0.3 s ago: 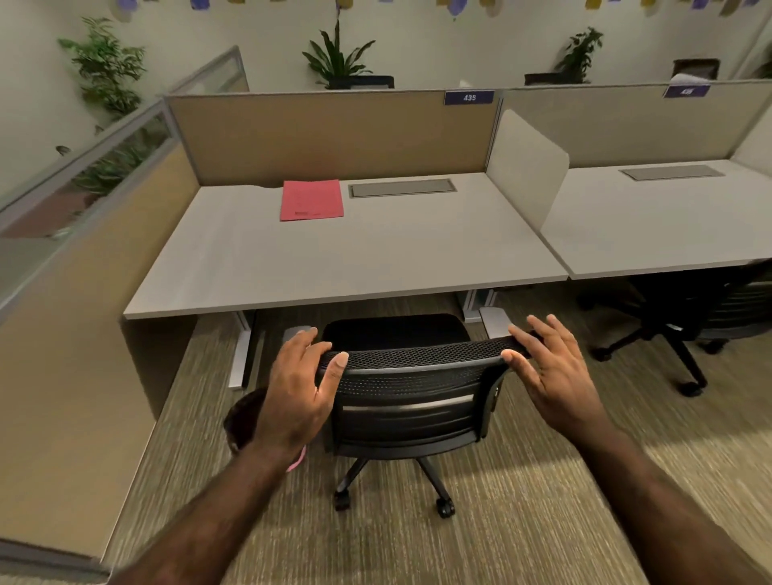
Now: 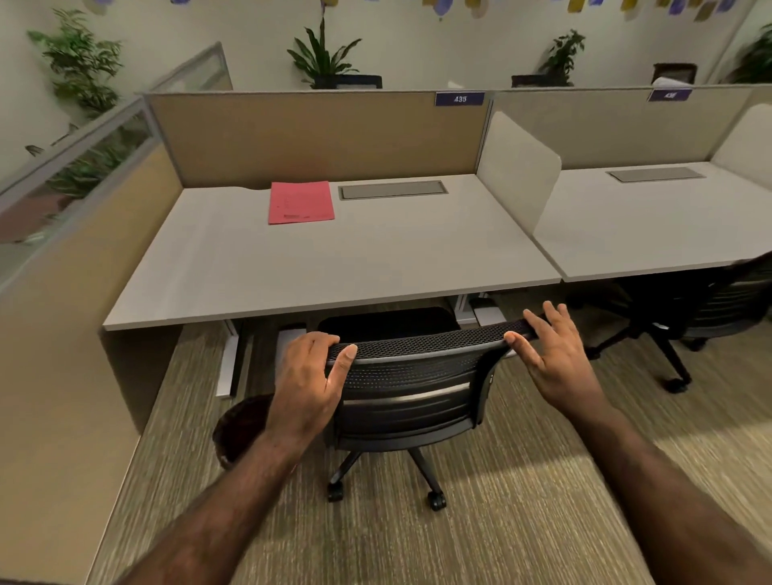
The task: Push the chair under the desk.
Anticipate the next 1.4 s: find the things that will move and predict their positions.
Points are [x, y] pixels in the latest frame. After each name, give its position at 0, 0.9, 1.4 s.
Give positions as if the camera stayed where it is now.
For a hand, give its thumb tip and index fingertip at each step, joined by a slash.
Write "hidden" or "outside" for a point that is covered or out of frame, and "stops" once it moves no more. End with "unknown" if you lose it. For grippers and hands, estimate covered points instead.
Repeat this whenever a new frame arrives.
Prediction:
black mesh office chair: [408, 391] [413, 341] [421, 326]
left hand: [347, 351]/[338, 343] [356, 294]/[347, 293] [363, 279]/[352, 282]
right hand: [512, 336]/[527, 313] [494, 284]/[511, 271] [493, 270]/[509, 260]

